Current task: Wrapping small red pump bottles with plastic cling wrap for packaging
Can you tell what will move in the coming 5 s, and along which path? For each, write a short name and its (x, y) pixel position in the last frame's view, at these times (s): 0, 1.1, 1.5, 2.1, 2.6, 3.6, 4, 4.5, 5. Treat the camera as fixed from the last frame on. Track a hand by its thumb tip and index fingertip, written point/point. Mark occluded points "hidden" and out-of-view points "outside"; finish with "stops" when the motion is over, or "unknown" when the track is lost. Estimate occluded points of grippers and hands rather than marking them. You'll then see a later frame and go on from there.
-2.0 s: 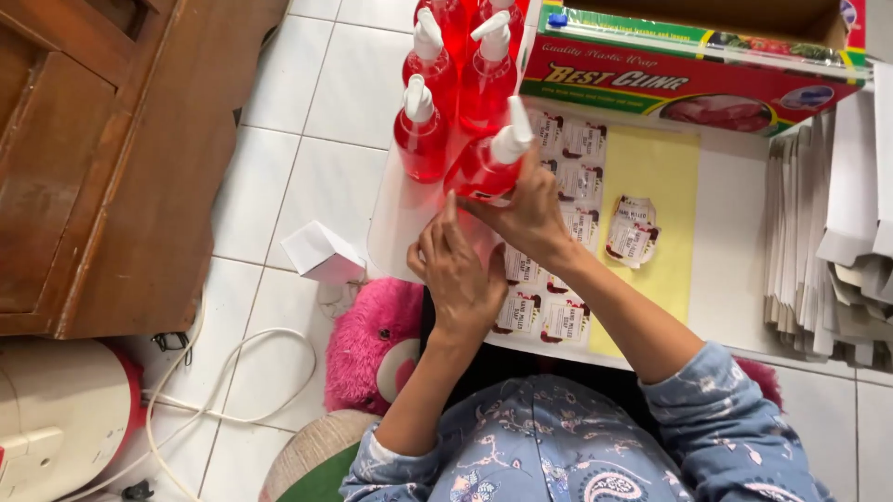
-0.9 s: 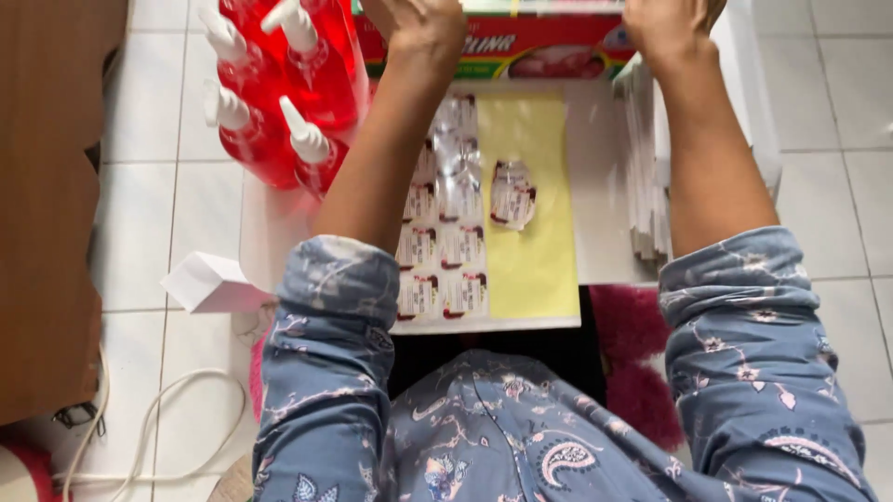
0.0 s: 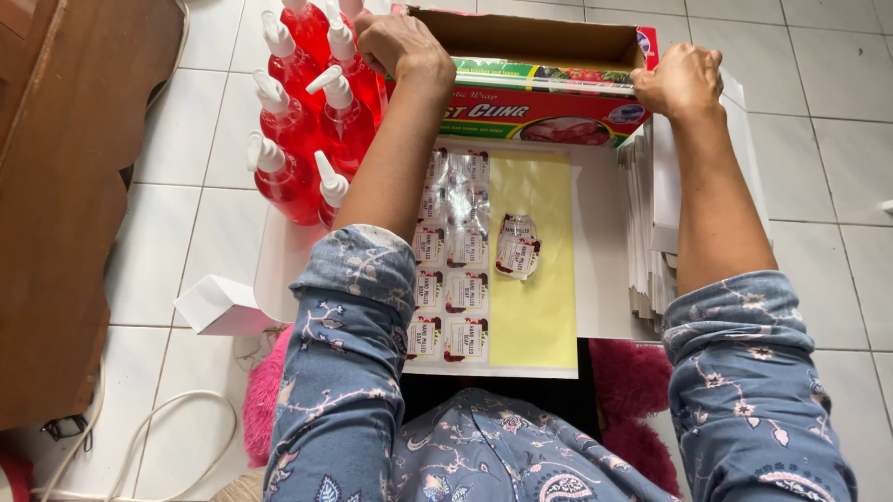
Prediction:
sheet of clear cling film: hidden (538, 47) (558, 40) (594, 18) (540, 134) (510, 183) (497, 186) (513, 170) (520, 162)
left hand: (407, 44)/(384, 50) outside/(409, 12) outside outside (373, 170)/(379, 170) (410, 234)/(423, 223) (406, 260)/(418, 256) (463, 161)/(448, 134) (453, 85)/(423, 68)
right hand: (647, 73)/(667, 81) (678, 32)/(668, 44) (703, 17)/(695, 30) outside/(838, 16) (762, 191)/(759, 193) (596, 233)/(601, 232) (570, 254)/(555, 249) (591, 180)/(595, 156) (590, 94)/(641, 69)

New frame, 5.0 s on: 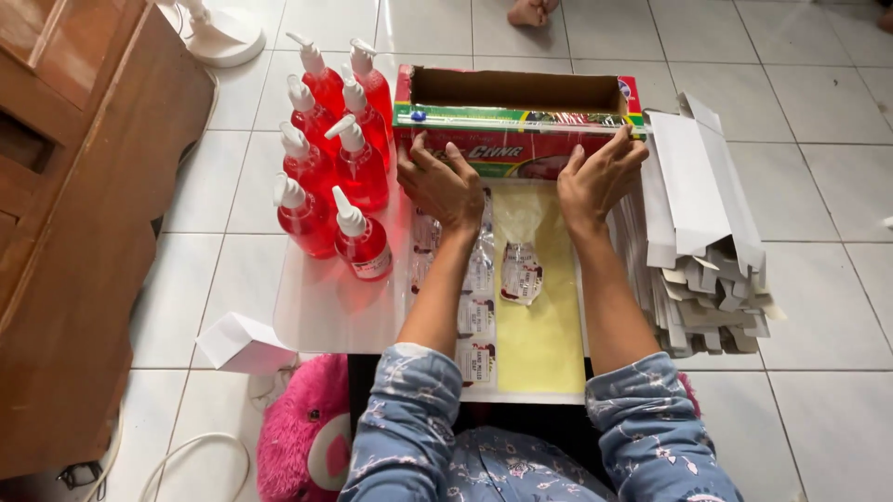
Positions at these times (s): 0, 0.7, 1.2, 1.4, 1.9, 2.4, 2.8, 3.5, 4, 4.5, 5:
sheet of clear cling film: (519, 212) (517, 193) (509, 190) (511, 200) (514, 222) (527, 224) (534, 221) (520, 212) (530, 209) (526, 196) (518, 184)
loose crumpled label sticker: (520, 272) (520, 272) (520, 272) (520, 272) (520, 272) (563, 293) (544, 283) (540, 278) (536, 273) (540, 267) (541, 260)
left hand: (453, 146)/(425, 133) (432, 152)/(411, 150) (455, 213)/(443, 216) (445, 228)/(439, 234) (426, 249)/(440, 257) (420, 252)/(430, 247) (487, 290)/(495, 293) (480, 268)/(501, 277) (470, 265)/(487, 265) (474, 255)/(505, 242) (473, 250)/(512, 229)
right hand: (582, 146)/(627, 124) (614, 156)/(601, 162) (572, 219)/(573, 216) (578, 247)/(578, 244) (626, 254)/(602, 257) (656, 253)/(631, 250) (639, 269)/(624, 254) (618, 283)/(605, 278) (621, 283)/(606, 271) (601, 289)/(601, 293) (603, 286)/(601, 293)

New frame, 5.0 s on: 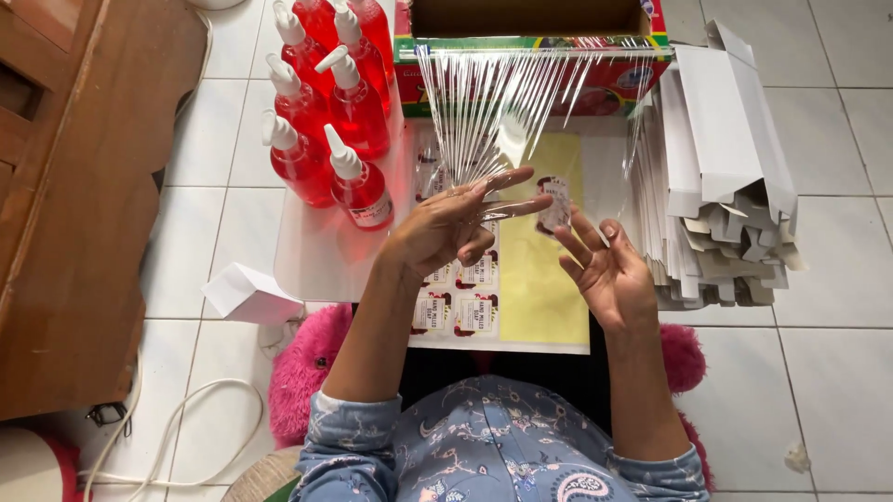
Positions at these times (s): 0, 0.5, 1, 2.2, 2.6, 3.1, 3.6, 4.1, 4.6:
sheet of clear cling film: (530, 123) (525, 126) (534, 129) (508, 139) (517, 132) (538, 129) (532, 127) (540, 115) (551, 98)
loose crumpled label sticker: (553, 205) (551, 197) (561, 245) (526, 299) stops
left hand: (481, 188)/(522, 168) (476, 185)/(518, 165) (478, 187)/(521, 170) (480, 176)/(526, 161) (482, 184)/(526, 171) (466, 185)/(512, 185) (451, 180)/(454, 159) (450, 166)/(444, 138) (433, 66)/(445, 64)
right hand: (617, 234)/(614, 240) (624, 232)/(612, 240) (647, 230)/(632, 234) (578, 257)/(567, 247) (641, 119)/(628, 118) (671, 97)/(660, 111) (681, 77)/(668, 94) (683, 77)/(669, 88) (697, 61)/(682, 67)

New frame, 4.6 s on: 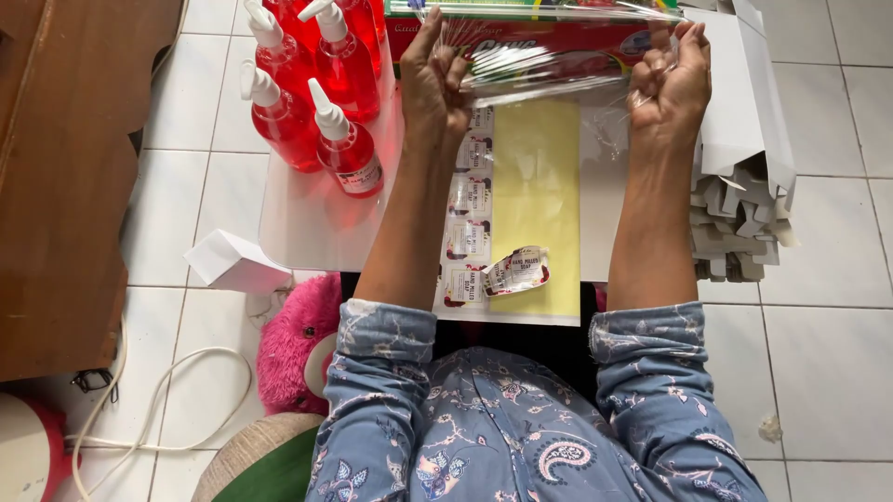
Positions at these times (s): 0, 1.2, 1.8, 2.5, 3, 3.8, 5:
sheet of clear cling film: (551, 59) outside (522, 146) (522, 148) (519, 149) (507, 160) (502, 166)
left hand: (427, 18)/(440, 17) outside (429, 240)/(414, 204) (436, 230)/(428, 206) (431, 255)/(426, 216) (437, 255)/(431, 239) (442, 259)/(452, 239)
right hand: (706, 23)/(689, 28) outside (615, 233)/(646, 189) (624, 267)/(625, 244) (641, 269)/(639, 246) (619, 263)/(622, 242) (585, 263)/(578, 254)

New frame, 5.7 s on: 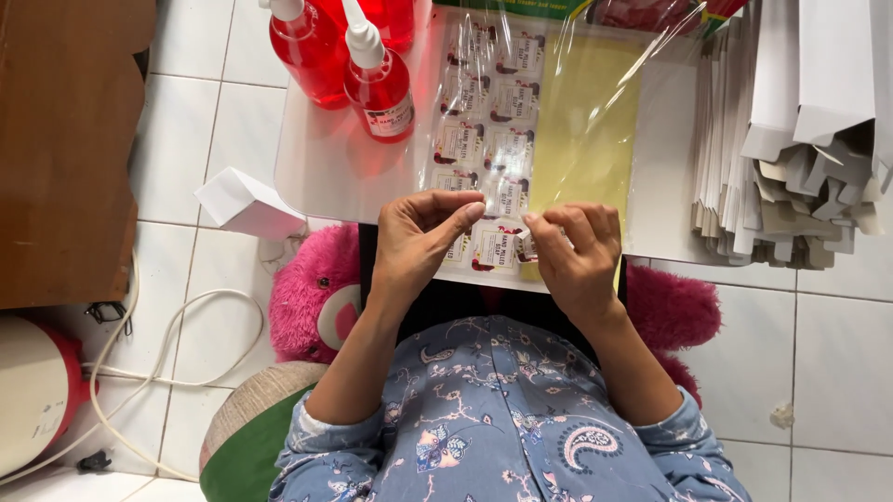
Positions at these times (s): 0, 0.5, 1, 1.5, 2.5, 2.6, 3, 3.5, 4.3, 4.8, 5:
sheet of clear cling film: (537, 112) (535, 115) (546, 118) (564, 78) (610, 126) (606, 130) (589, 142) (575, 140) (562, 138) (542, 136) (551, 137)
left hand: (483, 212)/(479, 196) (479, 211)/(463, 180) (476, 231)/(469, 179) (511, 245)/(510, 165) (452, 255)/(467, 185) (452, 260)/(471, 204) (443, 270)/(465, 256) (452, 258)/(467, 224) (463, 242)/(471, 229) stops
right hand: (527, 217)/(527, 221) (532, 253)/(528, 265) (586, 205)/(600, 198) (595, 158)/(631, 131) (742, 220)/(777, 170) (728, 228)/(767, 176) (733, 235)/(729, 225) (668, 237)/(666, 218) (649, 240)/(635, 238) (558, 188)/(542, 167) (401, 158)/(433, 67)

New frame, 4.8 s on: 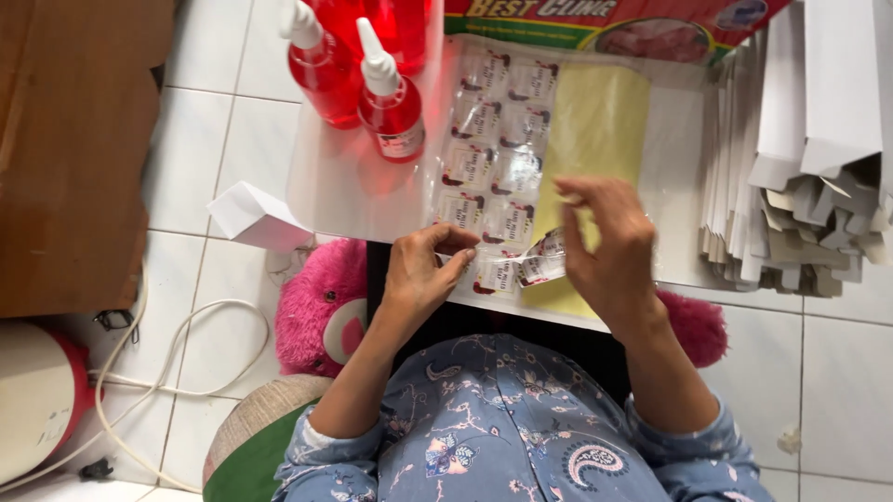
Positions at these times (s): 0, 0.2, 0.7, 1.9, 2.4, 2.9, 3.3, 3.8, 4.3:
red pump bottle with white label: (391, 112) (391, 112) (399, 118) (601, 150) (580, 147) (576, 140) (596, 137) stops
sheet of clear cling film: (551, 153) (560, 155) (568, 160) (572, 165) (564, 164) (565, 156) (571, 151) (578, 143) (588, 119)
left hand: (470, 254)/(475, 244) (474, 255)/(478, 247) (477, 265)/(481, 226) (482, 230)/(474, 188) (482, 221)/(467, 178) (481, 216)/(469, 169) (482, 215)/(476, 172) (481, 201)/(476, 164) (505, 176)/(510, 125)
right hand: (567, 204)/(552, 183) (417, 171)/(450, 86) (380, 151)/(409, 93) (586, 183)/(612, 108) (587, 177)/(582, 110) (580, 171)/(578, 103) (605, 248)/(613, 220) (661, 211)/(654, 214) (679, 168)/(679, 144)

